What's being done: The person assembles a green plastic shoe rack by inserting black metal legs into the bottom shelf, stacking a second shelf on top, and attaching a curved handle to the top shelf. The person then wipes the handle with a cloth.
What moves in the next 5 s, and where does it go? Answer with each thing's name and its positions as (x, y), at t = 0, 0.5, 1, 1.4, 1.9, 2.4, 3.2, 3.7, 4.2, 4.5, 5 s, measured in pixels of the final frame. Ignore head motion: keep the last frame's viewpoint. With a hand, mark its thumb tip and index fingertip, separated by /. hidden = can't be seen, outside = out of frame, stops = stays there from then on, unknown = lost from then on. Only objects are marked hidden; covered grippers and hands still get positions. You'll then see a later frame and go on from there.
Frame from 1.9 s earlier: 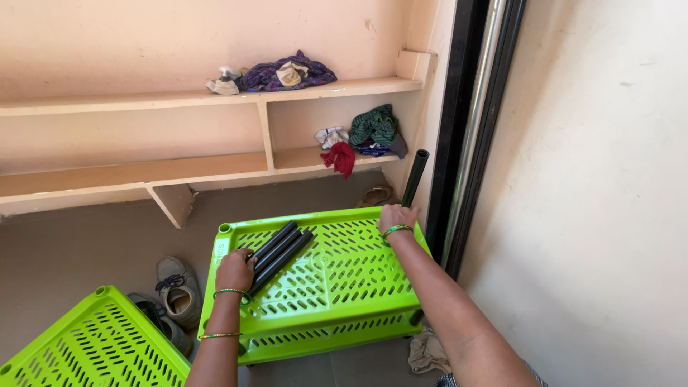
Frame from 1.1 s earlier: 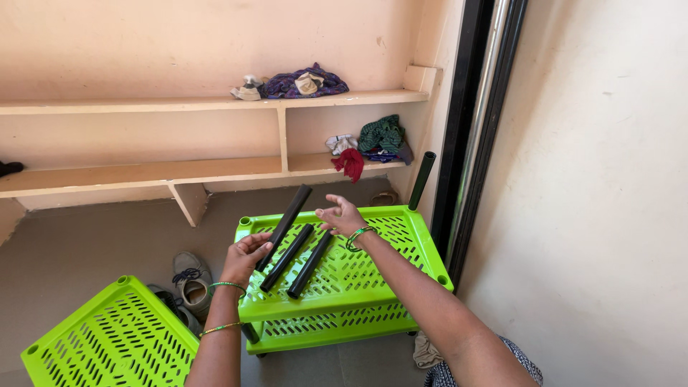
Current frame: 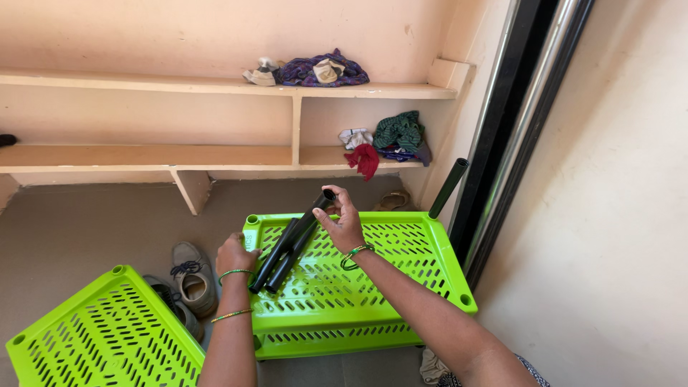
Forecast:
black tube leg: (307, 220) (292, 230) (258, 219) (248, 220) (249, 213) (255, 215) (248, 204) stops
green plastic shoe rack: (356, 269) (363, 283) (361, 288) (359, 289) (352, 280) (360, 273) (363, 269) stops
left hand: (261, 252)/(241, 235) (268, 273)/(244, 259) (260, 259)/(237, 241) (259, 258)/(243, 236) (269, 224)/(263, 213) (270, 242)/(263, 222) (280, 257)/(266, 233) stops
right hand: (316, 211)/(324, 189) (300, 222)/(307, 196) (262, 212)/(265, 186) (247, 215)/(246, 187) (237, 208)/(230, 187) (216, 199)/(245, 200) (231, 197)/(248, 193) (224, 168)/(240, 184) (222, 179)/(243, 186) (230, 164)/(242, 183) (224, 178)/(245, 189)

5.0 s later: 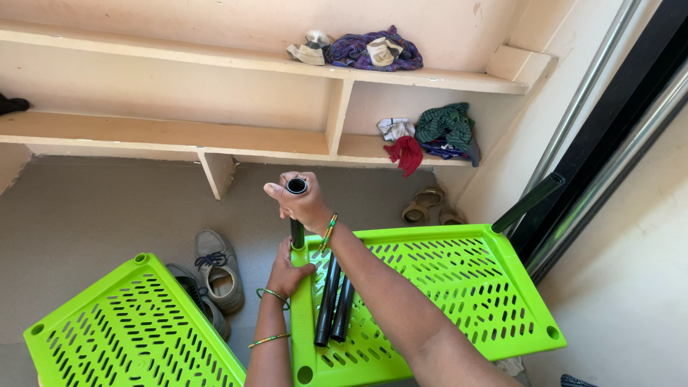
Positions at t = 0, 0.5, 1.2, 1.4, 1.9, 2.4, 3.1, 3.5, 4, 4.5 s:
right hand: (266, 186)/(290, 201) (267, 186)/(282, 196) (277, 171)/(289, 196) (268, 190)/(282, 197) (271, 174)/(286, 196) (273, 197)/(286, 201) (276, 171)/(288, 194) (268, 195)/(291, 201) (277, 172)/(290, 197) (265, 184)/(289, 193)

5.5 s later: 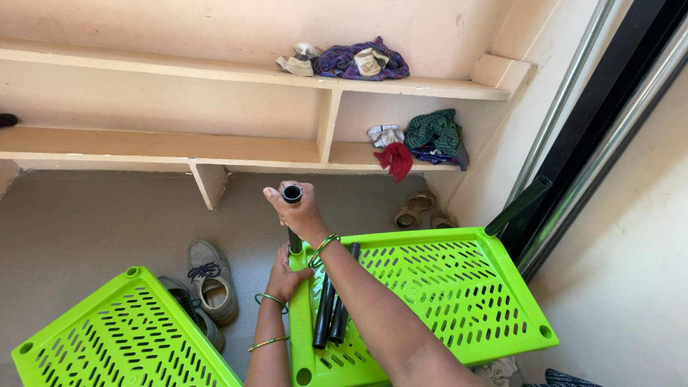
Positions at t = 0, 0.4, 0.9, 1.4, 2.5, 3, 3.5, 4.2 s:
black tube leg: (294, 221) (298, 214) (334, 249) stops
black tube leg: (325, 304) (325, 304) (325, 304) (325, 304) (329, 291) (351, 322) (333, 348) (315, 337)
black tube leg: (342, 307) (342, 307) (342, 307) (363, 317) (369, 292) stops
left hand: (311, 273)/(299, 243) (314, 266)/(300, 242) (307, 280)/(275, 269) (309, 285)/(283, 290) (329, 307)/(319, 301) (333, 340)/(329, 314) (296, 348)/(296, 316) (334, 324)/(320, 310)
right hand: (266, 190)/(285, 208) (278, 179)/(287, 202) (300, 263)/(309, 242) (342, 318)/(337, 299) (390, 303)/(388, 300) (359, 315)/(364, 275) (318, 338)/(328, 306) (290, 341)/(292, 322)

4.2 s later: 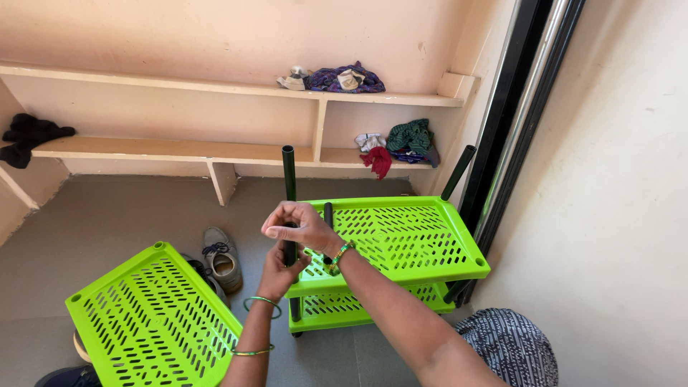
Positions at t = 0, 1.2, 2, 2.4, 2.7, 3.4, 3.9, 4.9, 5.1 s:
left hand: (312, 261)/(302, 252) (299, 246)/(296, 246) (316, 297)/(298, 254) (317, 297)/(298, 256) (317, 297)/(299, 274) (316, 294)/(303, 268) (314, 291)/(304, 273) (317, 291)/(303, 272) (319, 296)/(305, 270)
right hand: (269, 232)/(272, 228) (270, 229)/(283, 246) (262, 232)/(280, 243) (267, 247)/(283, 245) (263, 241)/(287, 245) (269, 249)/(282, 244) (269, 221)/(283, 240) (261, 221)/(279, 233) (268, 246)/(279, 244)

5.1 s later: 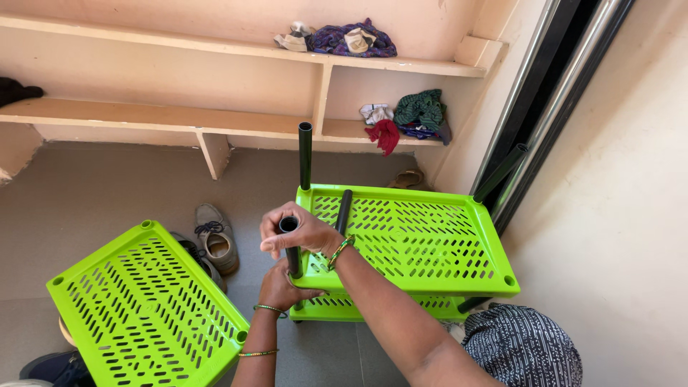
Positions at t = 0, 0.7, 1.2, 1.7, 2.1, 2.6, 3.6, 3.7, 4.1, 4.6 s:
black tube leg: (292, 248) (293, 242) (294, 245) (295, 253) (292, 245) (294, 248) (292, 250) (294, 258) (280, 240) (280, 240)
green plastic shoe rack: (398, 239) (402, 241) (400, 240) (400, 243) (400, 241) (396, 240) (400, 246) (400, 247) (398, 248) (371, 233)
left hand: (321, 296)/(306, 266) (317, 292)/(302, 271) (321, 296)/(302, 268) (321, 297)/(305, 264) (319, 295)/(302, 269) (319, 294)/(304, 265) (314, 294)/(298, 268) (316, 298)/(298, 266) (310, 294)/(294, 249) (280, 277)/(248, 248)
right hand: (267, 250)/(279, 246) (262, 217)/(282, 235) (264, 227)/(283, 244) (267, 251)/(283, 246) (261, 222)/(284, 240) (265, 241)/(281, 237) (256, 231)/(278, 235) (263, 252)/(277, 228) (383, 305)/(371, 248) (386, 289)/(378, 241)

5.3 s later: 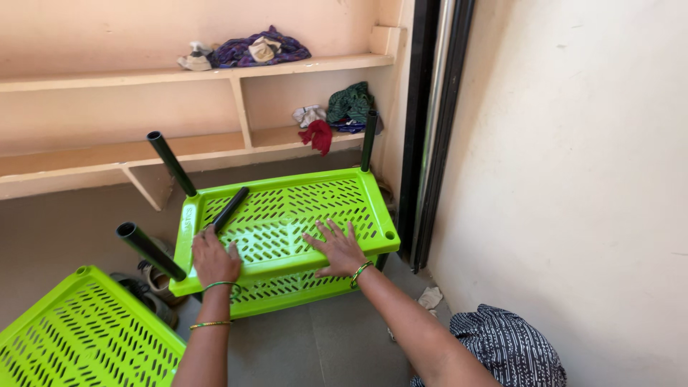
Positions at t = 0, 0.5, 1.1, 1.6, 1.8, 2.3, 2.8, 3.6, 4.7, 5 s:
black tube leg: (228, 212) (240, 195) (333, 179) (368, 189) (380, 191) (397, 195) (404, 201) (425, 189) (428, 181) (424, 187)
green plastic shoe rack: (283, 226) (284, 224) (280, 225) (280, 225) (280, 225) (268, 232) (268, 236) (274, 236) (282, 230) (281, 231)
left hand: (233, 243)/(210, 226) (227, 228)/(214, 219) (315, 212)/(310, 204) (351, 207)/(342, 195) (358, 210)/(341, 180) (366, 246)/(356, 227) (389, 248)/(376, 223) (396, 254)/(385, 222) (393, 255)/(389, 225) (393, 256)/(391, 223)
right hand: (316, 280)/(303, 234) (312, 273)/(304, 232) (332, 222)/(334, 207) (349, 212)/(348, 190) (359, 207)/(361, 188) (381, 204)/(384, 190) (383, 215)/(390, 197) (381, 203)/(393, 209) (390, 193)/(402, 205) (397, 182)/(401, 197)

